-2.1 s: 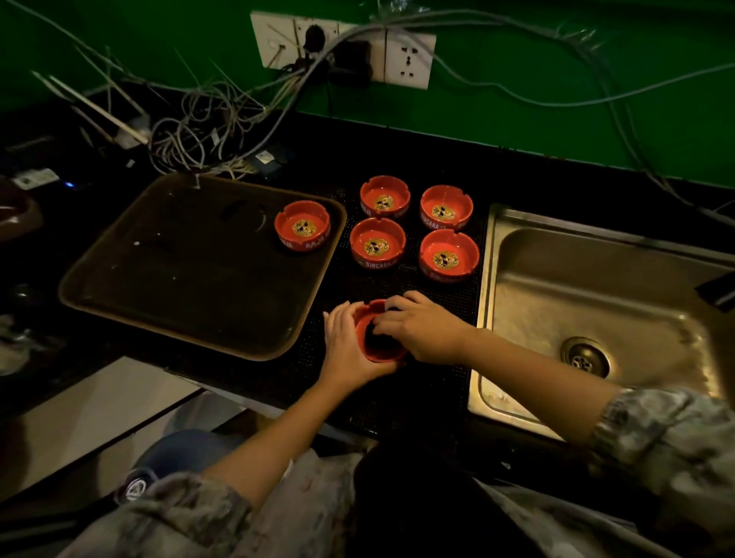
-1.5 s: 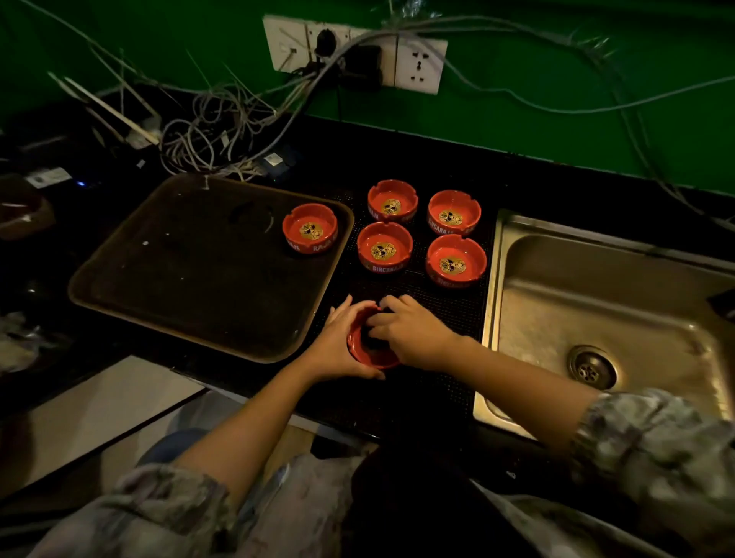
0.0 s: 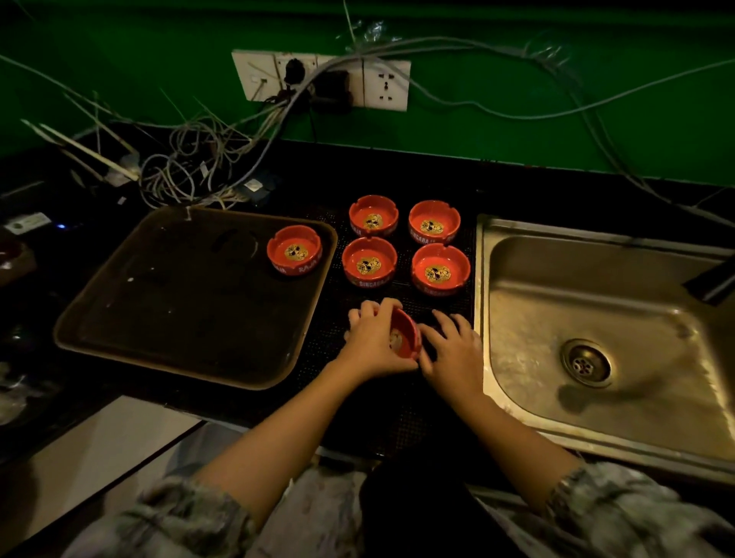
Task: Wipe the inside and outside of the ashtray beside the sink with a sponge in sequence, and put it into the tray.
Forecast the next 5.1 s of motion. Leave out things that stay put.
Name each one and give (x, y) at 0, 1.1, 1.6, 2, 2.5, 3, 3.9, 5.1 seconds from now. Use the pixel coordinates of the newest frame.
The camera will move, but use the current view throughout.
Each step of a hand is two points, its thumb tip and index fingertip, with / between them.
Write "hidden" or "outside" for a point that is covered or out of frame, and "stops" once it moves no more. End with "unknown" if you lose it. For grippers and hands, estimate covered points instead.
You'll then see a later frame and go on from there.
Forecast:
red ashtray: (399, 335) (357, 362) (362, 355) (355, 364) (358, 361) (363, 357) (339, 291) (230, 244)
dark purple sponge: hidden (351, 348) (342, 375) (347, 365) (353, 353) (344, 382) hidden hidden
left hand: (419, 360)/(401, 303) (373, 394)/(330, 334) (369, 392)/(332, 335) (368, 392)/(330, 334) (372, 393)/(333, 334) (368, 391)/(332, 337) (360, 315)/(322, 258) (335, 243)/(318, 213)
right hand: (417, 349)/(421, 329) (352, 358)/(352, 336) (345, 377)/(337, 356) (346, 368)/(340, 345) (352, 365)/(351, 349) (351, 387)/(344, 370) (406, 290)/(407, 289) (393, 320)/(393, 305)

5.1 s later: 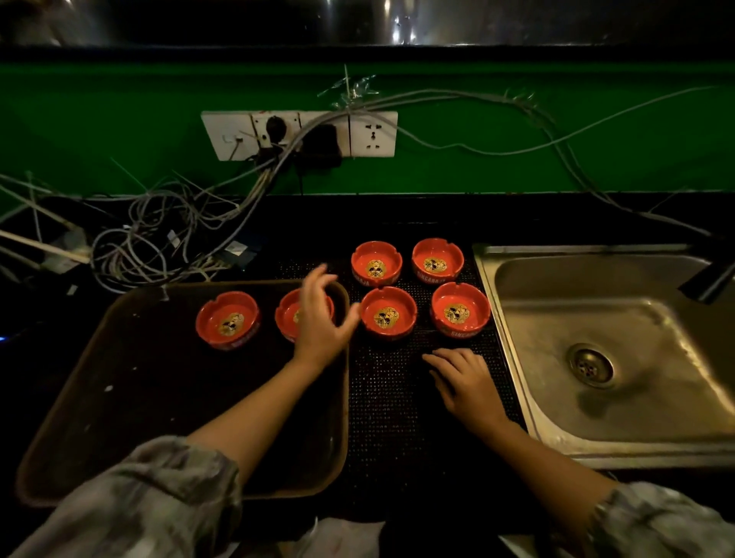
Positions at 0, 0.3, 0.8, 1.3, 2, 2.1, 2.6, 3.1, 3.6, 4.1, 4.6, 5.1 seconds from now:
red ashtray: (388, 313) (388, 313) (409, 351) (441, 415) (435, 416) (433, 415) (433, 411) (431, 407) (433, 399) (430, 399) (430, 403) (436, 401)
dark purple sponge: hidden hidden hidden (465, 403) (432, 411) (426, 408) (433, 408) (426, 407) (429, 397) (423, 393) (427, 405) (436, 400)
left hand: (360, 305)/(334, 276) (412, 334)/(369, 289) (439, 374)/(383, 325) (480, 444)/(401, 386) (472, 450)/(392, 404) (468, 451)/(392, 402) (467, 437)/(402, 389) (468, 432)/(396, 389) (459, 436)/(414, 365) (462, 427)/(399, 377) (461, 439)/(399, 369) (464, 437)/(420, 363)
right hand: (434, 374)/(427, 356) (455, 378)/(455, 351) (461, 379)/(453, 358) (460, 412)/(461, 390) (441, 417)/(435, 407) (431, 417)/(428, 406) (440, 411)/(426, 398) (444, 421)/(419, 391) (446, 402)/(428, 391) (437, 402)/(423, 392) (439, 406)/(419, 401) (446, 409)/(423, 395)

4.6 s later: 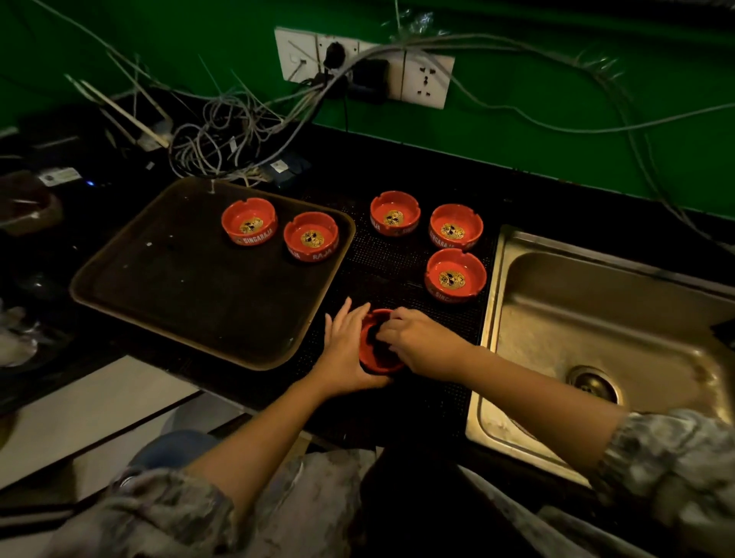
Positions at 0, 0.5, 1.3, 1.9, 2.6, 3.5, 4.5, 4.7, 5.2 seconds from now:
red ashtray: (384, 341) (390, 341) (386, 339) (392, 335) (404, 308) (385, 338) stops
dark purple sponge: (381, 343) (392, 342) (378, 345) (397, 341) hidden (365, 350) (360, 350) (381, 347) (363, 352)
left hand: (396, 378)/(370, 304) (398, 376)/(391, 306) (395, 371)/(375, 313) (413, 366)/(378, 292) (427, 333)/(393, 285) (385, 372)/(355, 314) (371, 366)/(354, 315) (390, 371)/(357, 316) (371, 363)/(356, 313)
right hand: (391, 347)/(377, 337) (397, 353)/(383, 335) (384, 367)/(371, 355) (407, 342)/(386, 328) (431, 347)/(441, 320) (366, 353)/(361, 335) (363, 346)/(361, 330) (387, 364)/(383, 344) (365, 363)/(362, 343)

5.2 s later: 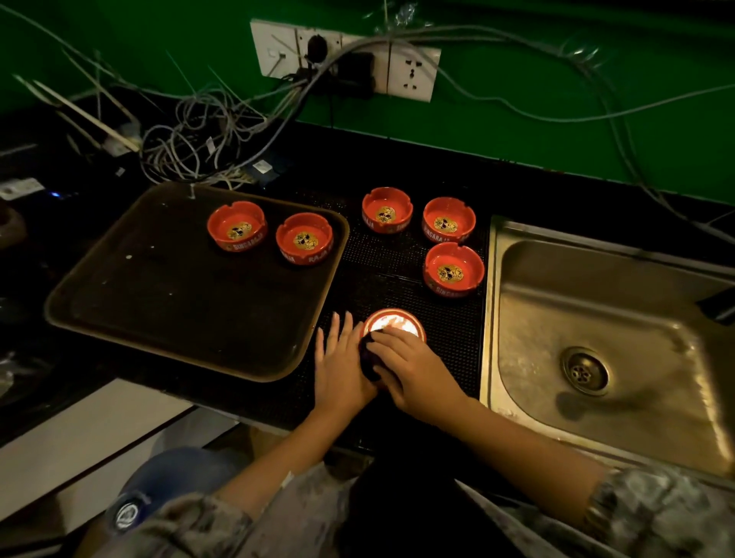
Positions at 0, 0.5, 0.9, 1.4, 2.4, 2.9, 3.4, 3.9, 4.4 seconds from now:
red ashtray: (394, 338) (387, 345) (402, 332) (399, 305) (176, 203) (177, 204) (177, 211) stops
red ashtray: (452, 269) (452, 269) (452, 269) (452, 269) (452, 269) (452, 269) (452, 269) (453, 267) (384, 303)
dark purple sponge: (373, 354) (379, 340) (433, 331) (443, 316) hidden hidden hidden hidden hidden
left hand: (380, 364)/(360, 315) (393, 370)/(359, 314) (422, 366)/(390, 299) (420, 335)/(382, 261) (203, 214)/(155, 185) (204, 207)/(156, 180) (407, 253)/(395, 211) (466, 295)/(447, 232) (409, 332)/(369, 267)
right hand: (376, 366)/(370, 345) (380, 345)/(375, 325) (428, 329)/(426, 316) (430, 312)/(424, 306) (368, 315)/(378, 288) (385, 311)/(381, 279) (431, 333)/(433, 304) stops

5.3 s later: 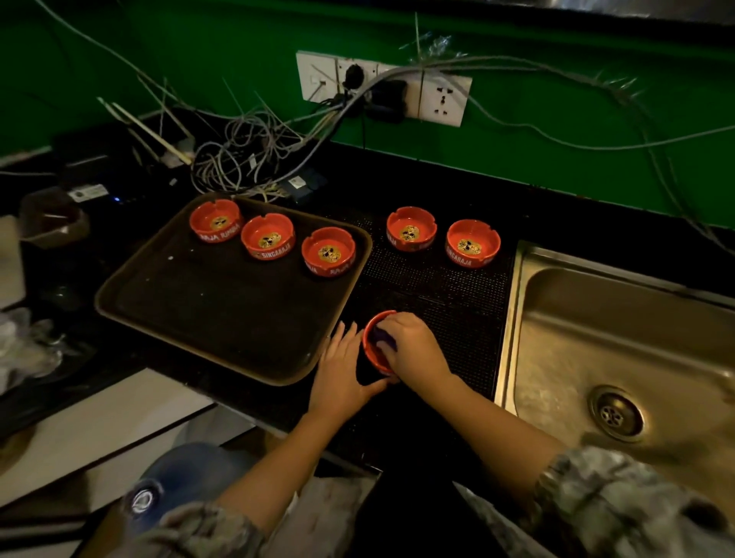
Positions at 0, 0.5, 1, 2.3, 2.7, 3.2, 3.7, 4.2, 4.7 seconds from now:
red ashtray: (388, 343) (390, 343) (390, 338) (404, 344) (405, 345) (412, 342) (408, 337) (412, 343) (415, 340)
dark purple sponge: (384, 338) (382, 339) (385, 334) (397, 338) (408, 344) (413, 338) (402, 332) (409, 339) (408, 336)
left hand: (395, 376)/(361, 324) (400, 379)/(361, 325) (405, 373)/(369, 322) (412, 381)/(405, 314) (414, 381)/(400, 307) (421, 377)/(401, 313) (429, 371)/(386, 307) (418, 380)/(411, 312) (431, 388)/(400, 306)
right hand: (381, 342)/(379, 325) (381, 341)/(381, 336) (397, 340)/(386, 324) (406, 348)/(394, 324) (424, 357)/(401, 344) (427, 356)/(411, 333) (419, 349)/(402, 343) (421, 359)/(402, 333) (427, 356)/(399, 343)

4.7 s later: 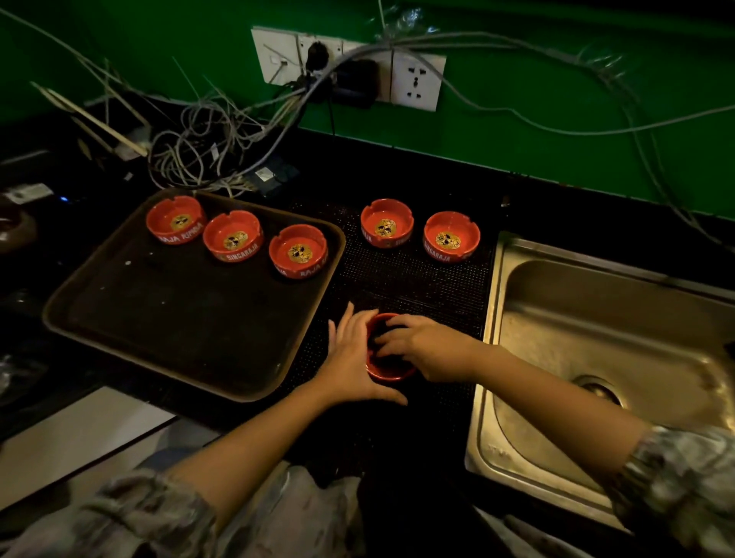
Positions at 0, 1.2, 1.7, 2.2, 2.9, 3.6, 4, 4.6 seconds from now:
red ashtray: (390, 346) (395, 341) (426, 309) (384, 355) (378, 356) (387, 352) (378, 359) (378, 356)
dark purple sponge: (384, 342) hidden hidden hidden (384, 342) (355, 369) (374, 341) (362, 359)
left hand: (407, 398)/(375, 309) (406, 384)/(396, 302) (450, 341)/(419, 278) (401, 398)/(362, 320) (390, 393)/(355, 325) (374, 384)/(348, 324) (387, 391)/(354, 325) (381, 390)/(356, 327)
right hand: (403, 362)/(374, 350) (452, 326)/(423, 307) (440, 342)/(450, 316) (447, 336)/(443, 319) (384, 359)/(381, 335) (350, 365)/(348, 344) (371, 348)/(375, 332) (365, 372)/(362, 352)

